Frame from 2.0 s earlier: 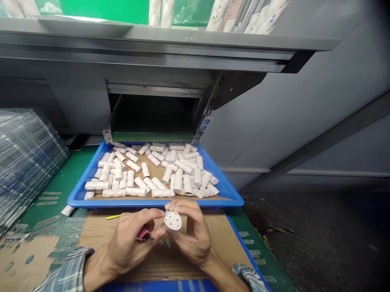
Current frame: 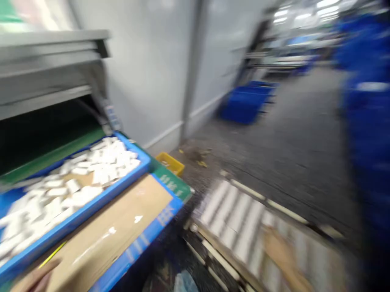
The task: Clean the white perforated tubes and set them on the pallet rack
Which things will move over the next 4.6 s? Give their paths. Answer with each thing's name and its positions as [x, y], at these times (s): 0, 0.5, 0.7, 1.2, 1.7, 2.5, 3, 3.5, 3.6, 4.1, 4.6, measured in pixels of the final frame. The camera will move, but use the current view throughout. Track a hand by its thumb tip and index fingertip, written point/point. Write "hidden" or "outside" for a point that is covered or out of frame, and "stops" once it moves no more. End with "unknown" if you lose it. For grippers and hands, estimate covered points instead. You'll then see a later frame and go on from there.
white perforated tube: hidden hidden hidden [54, 203] [59, 211] [61, 218] [59, 219] [62, 221] [63, 220] [59, 221] [70, 207]
pink craft knife: hidden outside outside outside [31, 242] [26, 254] [27, 255] [30, 253] [31, 252] [26, 253] [17, 280]

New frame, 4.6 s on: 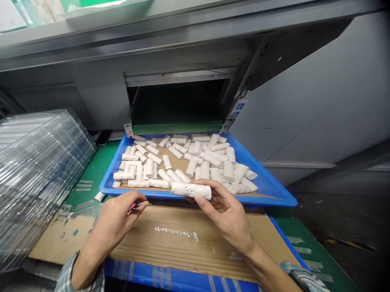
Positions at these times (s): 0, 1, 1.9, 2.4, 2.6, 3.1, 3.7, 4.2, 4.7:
white perforated tube: [191, 191] [188, 197] [184, 203] [183, 204] [184, 203] [183, 204] [181, 204] [185, 206] [184, 204]
yellow-handled needle file: hidden [145, 226] [149, 237] [139, 227] [137, 231] [142, 234] [154, 244] [148, 252] [151, 252]
pink craft knife: [132, 208] [138, 237] [142, 260] [129, 242] [131, 247] [136, 251] [153, 264] [144, 277] [147, 273]
left hand: [145, 201]/[146, 202] [149, 225]/[156, 226] [152, 229]/[166, 221] [146, 222]/[159, 216] [145, 225]/[156, 215] [153, 228]/[163, 220] [159, 232]/[168, 224] [154, 241]/[166, 229] [157, 239]/[170, 228]
right hand: [195, 194]/[193, 184] [187, 203]/[186, 190] [183, 208]/[178, 193] stops

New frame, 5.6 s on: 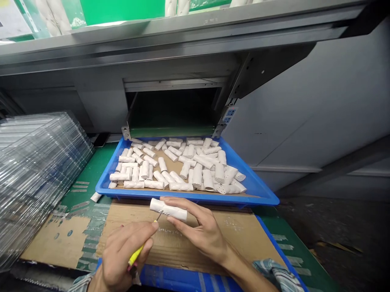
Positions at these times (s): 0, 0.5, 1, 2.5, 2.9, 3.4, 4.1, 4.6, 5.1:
white perforated tube: [169, 210] [176, 198] [176, 200] [174, 202] [175, 202] [174, 205] [171, 205] [173, 205] [177, 202]
yellow-handled needle file: [140, 250] [135, 217] [130, 216] hidden hidden hidden hidden hidden hidden
pink craft knife: [133, 269] [126, 232] [123, 228] [146, 205] [148, 208] [158, 203] [144, 201] [146, 204] [150, 196]
left hand: [147, 235]/[157, 227] [134, 220]/[135, 217] [135, 217]/[139, 209] [173, 206]/[161, 210] [172, 206]/[163, 214] [177, 213]/[166, 203] [174, 209]/[158, 206] [174, 210]/[159, 211] [162, 201]/[171, 187]
right hand: [169, 218]/[164, 202] [177, 204]/[174, 190] [178, 206]/[175, 194] [179, 204]/[174, 195] [180, 204]/[175, 195] [174, 209]/[165, 191] [177, 208]/[165, 195] [179, 207]/[167, 196] [181, 205]/[172, 192]

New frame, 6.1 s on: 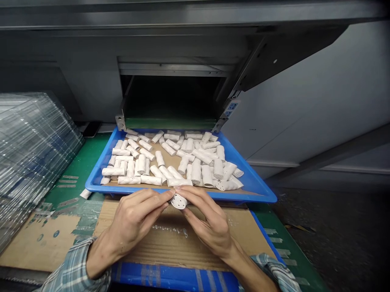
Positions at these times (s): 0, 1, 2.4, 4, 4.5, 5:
white perforated tube: [196, 170] [196, 170] [196, 170] hidden hidden [182, 187]
pink craft knife: hidden [146, 219] [140, 209] hidden hidden [95, 278]
left hand: [164, 204]/[177, 193] [174, 217]/[178, 210] [176, 213]/[157, 212] unknown
right hand: [186, 202]/[175, 191] [190, 204]/[172, 178] [177, 207]/[169, 193] [168, 173]/[166, 166] [182, 172]/[185, 165] [189, 169]/[184, 150]

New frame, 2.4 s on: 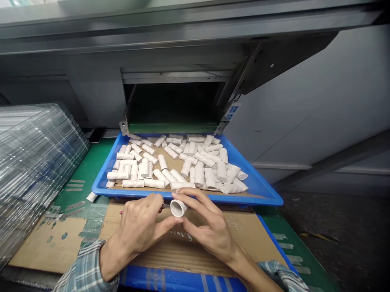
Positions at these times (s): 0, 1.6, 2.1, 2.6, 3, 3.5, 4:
white perforated tube: [199, 174] hidden hidden [184, 190] [184, 195] [183, 200] [183, 203]
pink craft knife: [143, 211] hidden hidden [102, 277] [147, 208] [147, 210] [147, 213]
right hand: [180, 209]/[171, 195] [170, 176]/[168, 170] [184, 175]/[188, 168] [190, 172]/[185, 154] [195, 198]/[186, 179] [192, 205]/[186, 190] [189, 209]/[186, 194]

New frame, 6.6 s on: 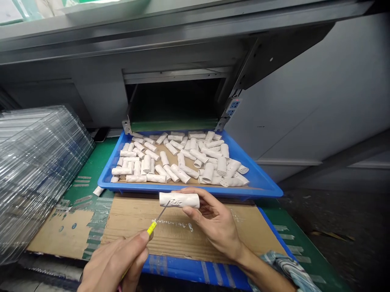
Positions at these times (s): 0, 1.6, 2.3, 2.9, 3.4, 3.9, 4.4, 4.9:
white perforated tube: [179, 200] [181, 197] [180, 199] [289, 235] hidden hidden hidden hidden
white perforated tube: [208, 172] [208, 172] [208, 172] hidden hidden hidden hidden [196, 168]
yellow-handled needle file: [152, 228] hidden [140, 209] stops
pink craft knife: [120, 287] hidden [130, 222] hidden hidden [127, 246] [136, 274] [125, 273]
right hand: [182, 206]/[180, 192] [185, 200]/[182, 187] [184, 206]/[182, 191] [311, 257]/[290, 220] [324, 190]/[316, 182] [241, 174]/[231, 173] [297, 207]/[272, 193] [192, 166]/[190, 158]

